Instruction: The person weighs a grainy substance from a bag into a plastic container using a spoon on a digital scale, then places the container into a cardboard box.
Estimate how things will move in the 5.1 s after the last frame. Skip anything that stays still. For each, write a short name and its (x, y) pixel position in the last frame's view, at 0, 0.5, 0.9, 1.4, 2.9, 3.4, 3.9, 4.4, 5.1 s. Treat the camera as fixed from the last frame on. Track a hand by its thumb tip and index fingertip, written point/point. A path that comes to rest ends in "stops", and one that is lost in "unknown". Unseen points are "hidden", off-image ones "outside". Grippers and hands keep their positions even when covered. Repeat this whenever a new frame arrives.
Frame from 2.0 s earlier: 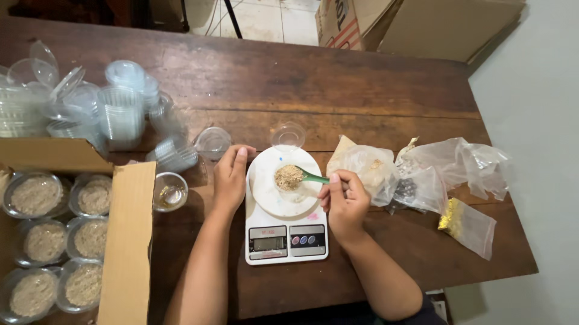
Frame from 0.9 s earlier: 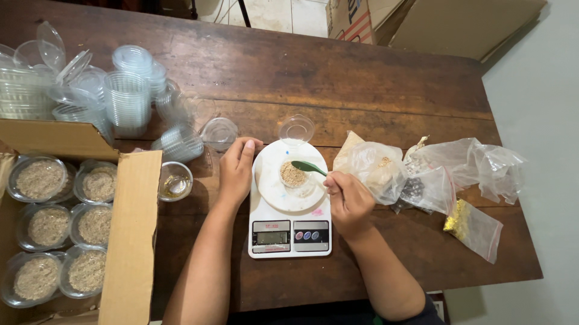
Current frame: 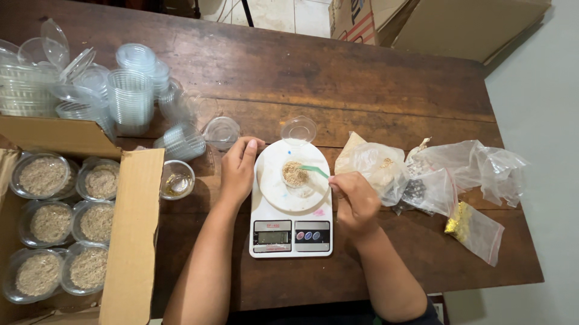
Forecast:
green plastic spoon: (318, 170) (309, 177) (309, 175) (314, 170) (384, 166) (380, 172) (383, 174) (399, 187) (388, 176)
right hand: (333, 181)/(327, 181) (326, 184)/(319, 186) (327, 183)/(319, 186) (332, 181)/(322, 181) (393, 179)/(385, 173) (389, 173)/(385, 170) (400, 176)/(396, 173) (420, 194)/(417, 190) (417, 182)/(414, 177)

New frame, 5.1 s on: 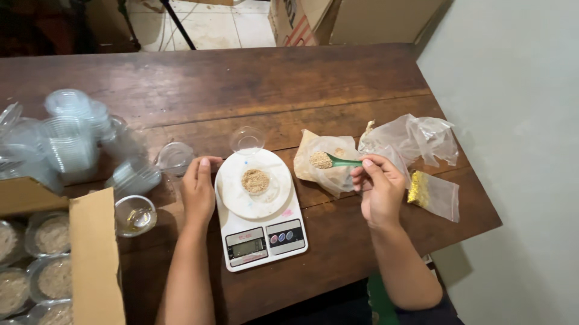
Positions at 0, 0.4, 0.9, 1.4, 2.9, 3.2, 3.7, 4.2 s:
green plastic spoon: (340, 162) (286, 166) (273, 175) (271, 173) (265, 178) (266, 173) stops
right hand: (366, 160)/(363, 157) (311, 161)/(308, 158) (297, 171)/(292, 169) (293, 170)/(288, 168) (288, 184)/(278, 187) (290, 181)/(281, 183) stops

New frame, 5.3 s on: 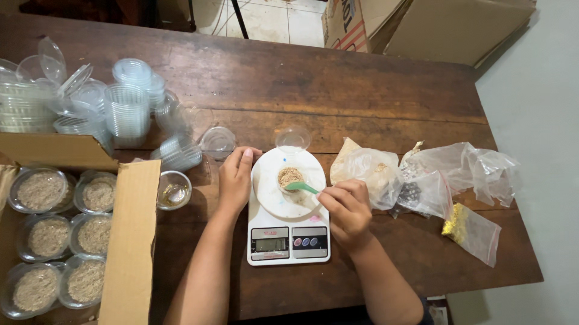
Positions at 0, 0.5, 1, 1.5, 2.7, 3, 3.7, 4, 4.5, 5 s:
green plastic spoon: (306, 187) (308, 182) (303, 176) (335, 171) (378, 179) (370, 180) (385, 189) (398, 195) (378, 177) (314, 177)
right hand: (324, 199)/(317, 198) (335, 196)/(321, 192) (327, 191)/(313, 187) (367, 183)/(358, 185) (387, 180)/(382, 180) (379, 182)/(372, 180) (407, 197)/(404, 193) (421, 205)/(418, 201) (408, 184)/(405, 179) (340, 181)/(334, 178)

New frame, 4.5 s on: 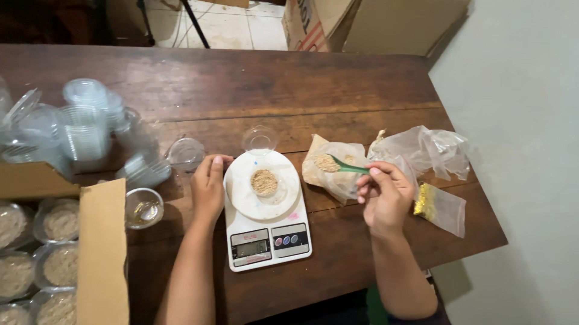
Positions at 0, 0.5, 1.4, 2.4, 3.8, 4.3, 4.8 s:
green plastic spoon: (346, 167) (286, 175) (281, 168) (276, 171) (280, 176) (276, 182) (302, 167)
right hand: (374, 169)/(371, 165) (311, 175)/(305, 173) (303, 180)/(297, 179) (302, 180)/(290, 182) (307, 185)/(294, 185) (302, 188)/(290, 188) (336, 176)/(325, 178)

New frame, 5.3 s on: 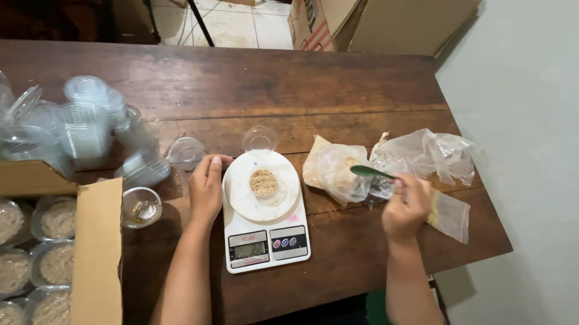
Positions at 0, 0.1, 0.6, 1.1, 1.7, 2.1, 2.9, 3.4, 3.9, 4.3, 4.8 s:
green plastic spoon: (375, 172) (364, 168) (347, 169) (342, 173) (356, 177) (374, 185) (301, 173) (280, 183) (279, 175) (282, 174) (281, 181)
right hand: (401, 179)/(395, 177) (379, 175)/(375, 175) (348, 174)/(345, 173) (346, 173)/(341, 173) (374, 181)/(372, 178) (397, 190)/(395, 186) (325, 174)/(323, 170) (300, 187)/(295, 185) (300, 185)/(293, 184) (307, 183)/(298, 185) (309, 188)/(296, 190)

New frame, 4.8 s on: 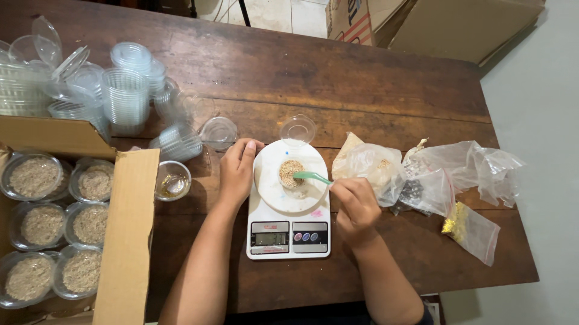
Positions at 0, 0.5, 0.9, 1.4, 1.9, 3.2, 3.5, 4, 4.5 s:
green plastic spoon: (314, 176) (310, 172) (310, 179) (306, 174) (410, 191) (373, 176) (385, 179) (399, 192) (366, 174)
right hand: (343, 187)/(328, 188) (334, 188)/(324, 186) (338, 189)/(325, 190) (333, 191)/(319, 189) (444, 202)/(438, 203) (383, 177)/(378, 175) (402, 184)/(398, 181) (418, 200)/(416, 196) (395, 181)/(392, 177)

